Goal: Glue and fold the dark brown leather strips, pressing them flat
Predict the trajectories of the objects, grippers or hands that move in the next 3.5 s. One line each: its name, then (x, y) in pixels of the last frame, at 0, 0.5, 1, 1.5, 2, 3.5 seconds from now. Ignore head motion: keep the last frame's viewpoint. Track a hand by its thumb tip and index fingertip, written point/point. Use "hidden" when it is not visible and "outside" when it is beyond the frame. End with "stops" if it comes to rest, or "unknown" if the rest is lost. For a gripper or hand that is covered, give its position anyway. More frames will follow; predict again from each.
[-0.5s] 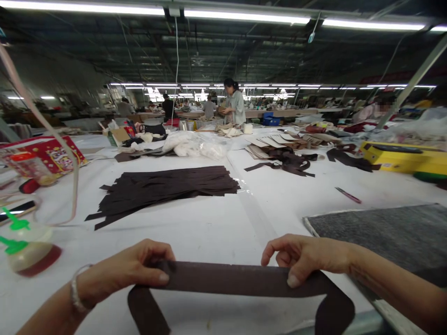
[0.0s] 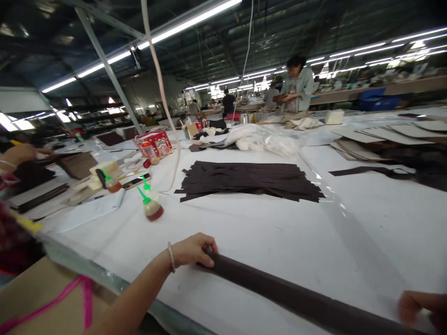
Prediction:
dark brown leather strip: (314, 305) (262, 277) (259, 273) (256, 269) stops
left hand: (215, 267)/(218, 258) (202, 264)/(212, 246) (187, 254)/(198, 241) (191, 268)/(200, 257) (190, 269)/(199, 256) (177, 264)/(193, 258)

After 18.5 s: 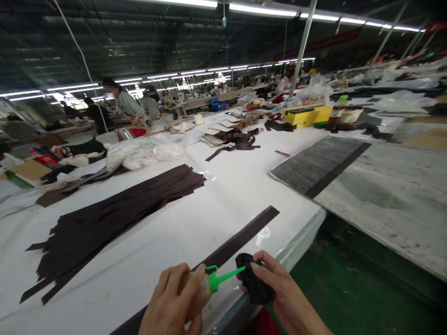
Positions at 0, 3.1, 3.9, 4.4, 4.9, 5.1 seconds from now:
amber glue bottle with green nozzle: (196, 294) outside stops
clear squeeze bottle with green nozzle: hidden outside (120, 328) (121, 325) outside outside
black wiping cloth: (254, 279) (182, 296) (194, 301) (195, 299) (185, 300) (173, 289)
left hand: (185, 306)/(205, 268) outside/(86, 322) outside/(139, 299) outside/(139, 297) outside/(100, 306) outside/(30, 328)
right hand: (253, 260)/(252, 268) (169, 280)/(176, 279) (182, 283)/(186, 285) (183, 281)/(187, 285) (173, 280)/(179, 284) (155, 288)/(166, 282)

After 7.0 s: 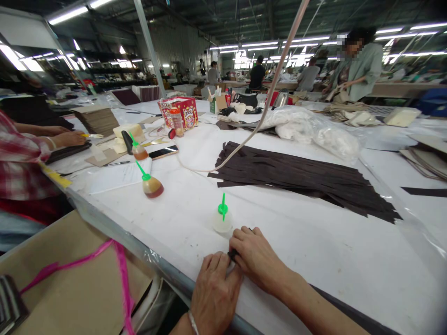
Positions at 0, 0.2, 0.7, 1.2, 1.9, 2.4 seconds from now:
dark brown leather strip: (335, 304) (338, 312) (356, 322) outside outside (356, 331)
black wiping cloth: (235, 253) (245, 240) (251, 226) (272, 251) (310, 276) (377, 278)
left hand: (238, 276)/(246, 265) (238, 276)/(247, 259) (237, 276)/(247, 259) (233, 266)/(247, 252) (208, 251)/(214, 240) (231, 286)/(239, 271)
right hand: (238, 245)/(237, 249) (243, 239)/(241, 244) (250, 232)/(245, 236) (275, 250)/(267, 250) (306, 275)/(301, 266) (370, 274)/(363, 264)

